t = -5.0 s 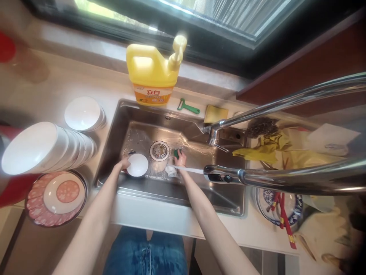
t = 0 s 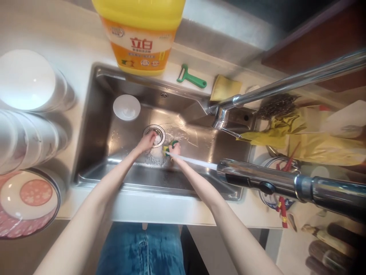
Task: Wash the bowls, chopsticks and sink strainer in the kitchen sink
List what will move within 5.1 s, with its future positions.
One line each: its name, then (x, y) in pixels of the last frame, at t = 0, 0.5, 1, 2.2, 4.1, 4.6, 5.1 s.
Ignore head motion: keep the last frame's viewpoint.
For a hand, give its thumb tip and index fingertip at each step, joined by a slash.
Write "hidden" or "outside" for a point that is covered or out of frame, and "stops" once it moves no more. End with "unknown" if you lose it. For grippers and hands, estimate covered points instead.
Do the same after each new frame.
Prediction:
yellow and green sponge: (169, 147) (161, 156) hidden (143, 181) hidden (201, 167) (227, 192)
white ceramic spoons: (156, 140) (140, 129) (140, 133) (140, 140) (150, 154) (154, 157) (160, 157)
left hand: (155, 138)/(157, 138) (137, 125)/(137, 125) (140, 129)/(140, 129) (136, 140)/(136, 140) (152, 153)/(151, 152) (156, 156)/(155, 155) (163, 157)/(161, 156)
right hand: (172, 146)/(172, 146) (164, 161)/(161, 157) unknown

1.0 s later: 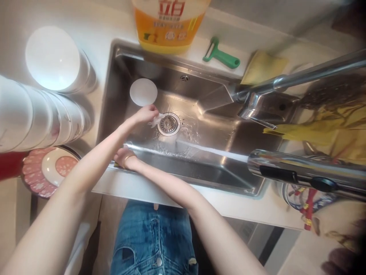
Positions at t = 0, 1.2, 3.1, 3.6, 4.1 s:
yellow and green sponge: hidden (158, 167) hidden (219, 159) (245, 187)
white ceramic spoons: (157, 120) (157, 128) (168, 143) (171, 147) (178, 147)
left hand: (157, 115)/(157, 115) (154, 127)/(153, 126) (168, 141)/(167, 140) (172, 144)/(171, 143) (179, 145)/(177, 145)

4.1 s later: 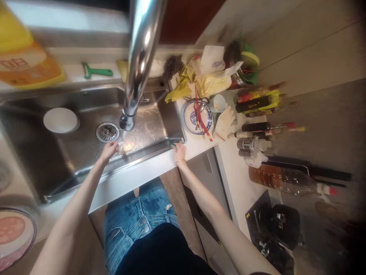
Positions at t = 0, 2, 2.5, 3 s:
yellow and green sponge: (177, 144) hidden (121, 146) hidden
white ceramic spoons: (120, 147) hidden hidden (125, 139)

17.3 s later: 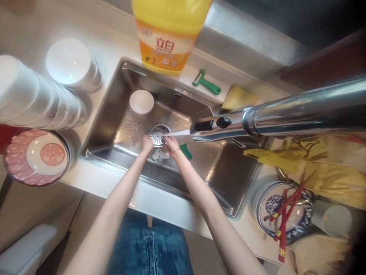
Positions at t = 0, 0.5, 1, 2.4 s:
round metal sink strainer: (157, 140) (152, 132) (151, 129) (159, 131)
left hand: (149, 136)/(150, 137) (149, 131)/(146, 132) (149, 131)/(144, 130) (161, 132)/(160, 132)
right hand: (162, 137)/(162, 136) (161, 131)/(161, 128) (160, 131)/(160, 129) (163, 133)/(160, 131)

